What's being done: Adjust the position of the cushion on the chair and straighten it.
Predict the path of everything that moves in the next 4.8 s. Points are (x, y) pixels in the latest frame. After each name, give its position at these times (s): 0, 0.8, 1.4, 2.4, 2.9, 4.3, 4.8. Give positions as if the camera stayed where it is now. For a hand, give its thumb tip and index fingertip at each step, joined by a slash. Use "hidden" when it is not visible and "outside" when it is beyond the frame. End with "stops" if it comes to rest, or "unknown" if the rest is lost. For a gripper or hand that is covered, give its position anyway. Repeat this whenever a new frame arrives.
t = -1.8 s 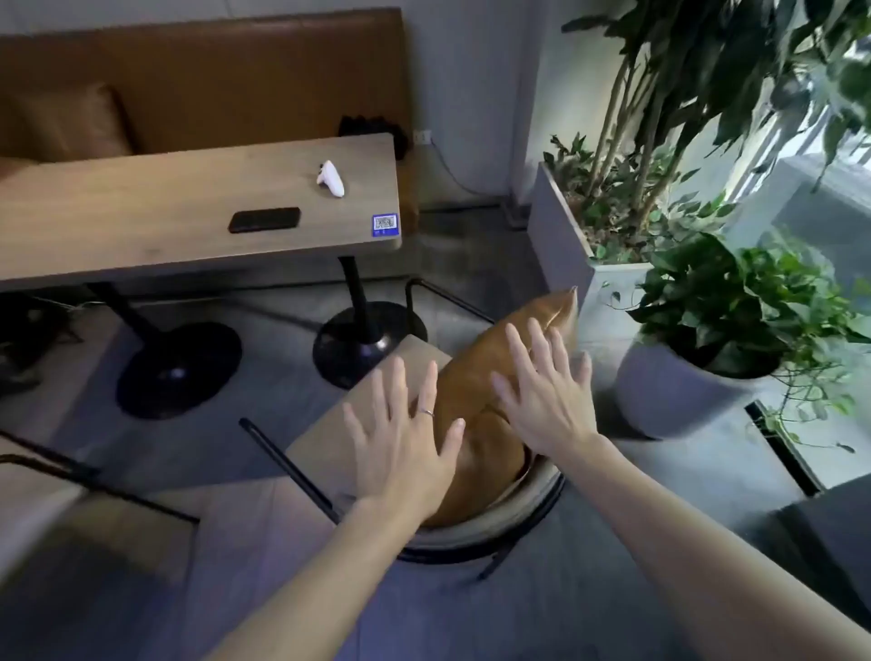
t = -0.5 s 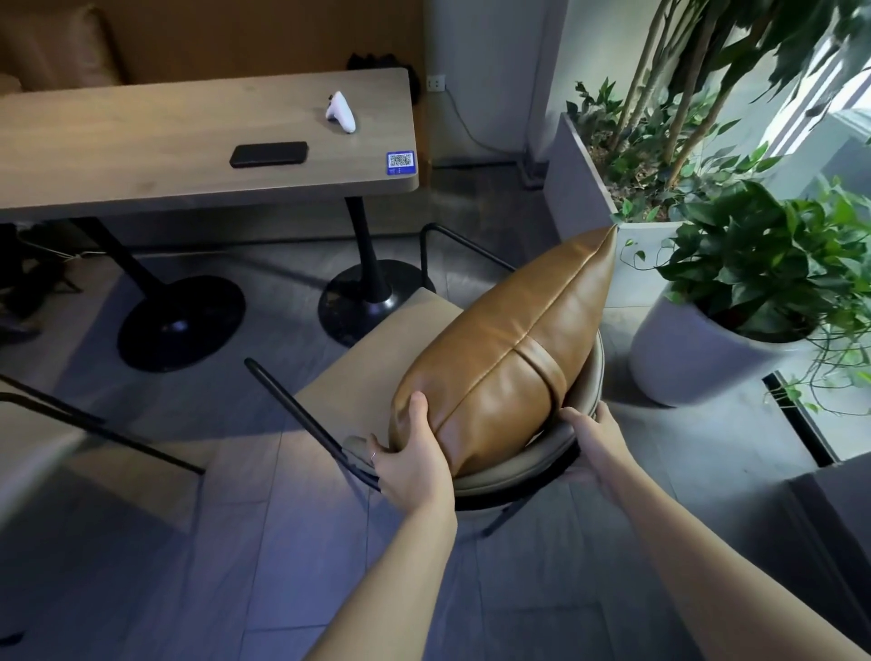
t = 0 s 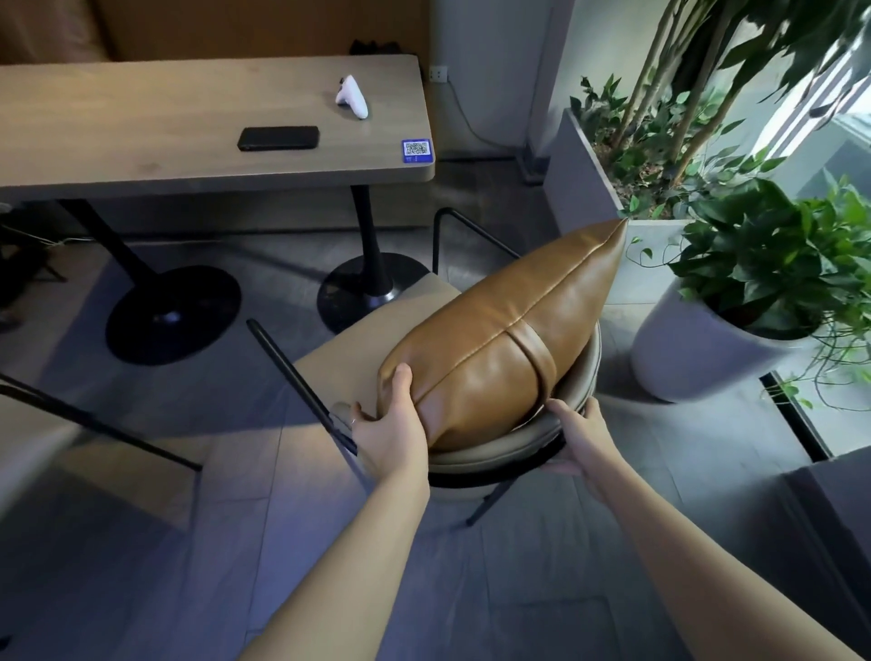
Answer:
brown leather cushion: (504, 338) (389, 315) (356, 297) (334, 293) (328, 280) (272, 293) (270, 292)
gray chair with black metal frame: (429, 384) (340, 353) (307, 342) (325, 336) (316, 323) (324, 326) (322, 328)
left hand: (395, 363)/(353, 399) (244, 288)/(236, 316) (195, 253)/(201, 280) (305, 317)/(226, 348) (289, 297)/(214, 319) (408, 258)/(380, 211) (408, 254)/(381, 209)
right hand: (542, 402)/(555, 400) (391, 375)/(432, 382) (322, 348)/(386, 358) (364, 327)/(418, 329) (353, 314)/(414, 318) (374, 313)/(428, 289) (379, 317)/(435, 292)

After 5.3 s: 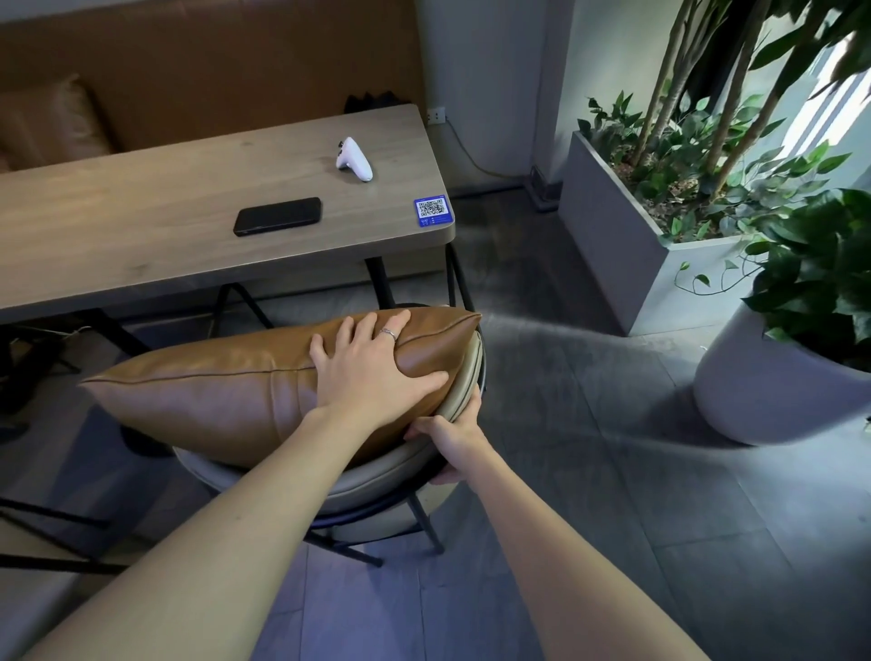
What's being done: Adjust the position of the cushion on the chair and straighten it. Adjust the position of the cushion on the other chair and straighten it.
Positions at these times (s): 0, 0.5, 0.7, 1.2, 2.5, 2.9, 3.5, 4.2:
brown leather cushion: (283, 388) (320, 386) (331, 380) (293, 404) stops
gray chair with black metal frame: (347, 429) outside stops
gray chair with black metal frame: (38, 579) (38, 579) (38, 579) (38, 579) (38, 579) (38, 579) (38, 579) (47, 607)
left hand: (444, 365)/(404, 305) (360, 372)/(358, 331) (242, 369)/(255, 326) unknown
right hand: (409, 434)/(478, 385) (416, 427)/(435, 412) (328, 394)/(362, 366) unknown

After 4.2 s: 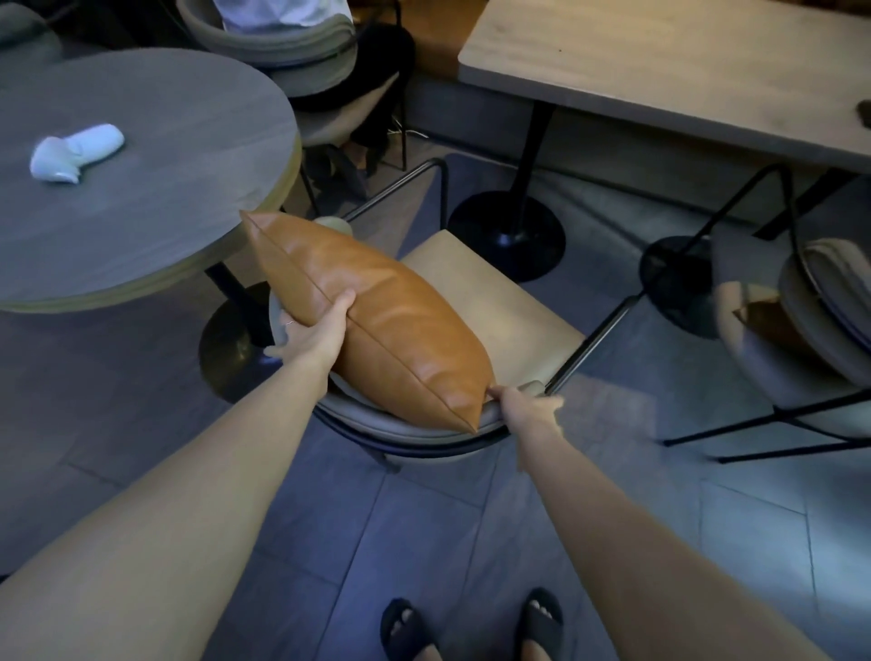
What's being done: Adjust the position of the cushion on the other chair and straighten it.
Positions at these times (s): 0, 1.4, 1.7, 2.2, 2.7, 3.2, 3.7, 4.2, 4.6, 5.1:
brown leather cushion: (374, 324) (452, 291) (467, 290) (491, 270) (506, 250) (528, 247) (575, 267) (602, 273) stops
gray chair with black metal frame: (449, 348) (488, 312) (493, 312) (505, 297) (510, 277) (513, 276) (536, 280) (554, 285) stops
left hand: (353, 286)/(286, 308) (468, 239)/(386, 280) (478, 238)/(388, 267) (512, 210)/(423, 247) (526, 182)/(446, 217) (502, 193)/(435, 214) (461, 165)/(422, 186) (467, 154)/(443, 180) (465, 149)/(440, 179) (465, 162)/(441, 183)
right hand: (496, 391)/(556, 402) (511, 348)/(581, 353) (510, 338)/(579, 345) (551, 305)/(603, 306) (573, 261)/(611, 264) (558, 294)/(570, 283) (452, 276)/(465, 262) (461, 260)/(466, 244) stops

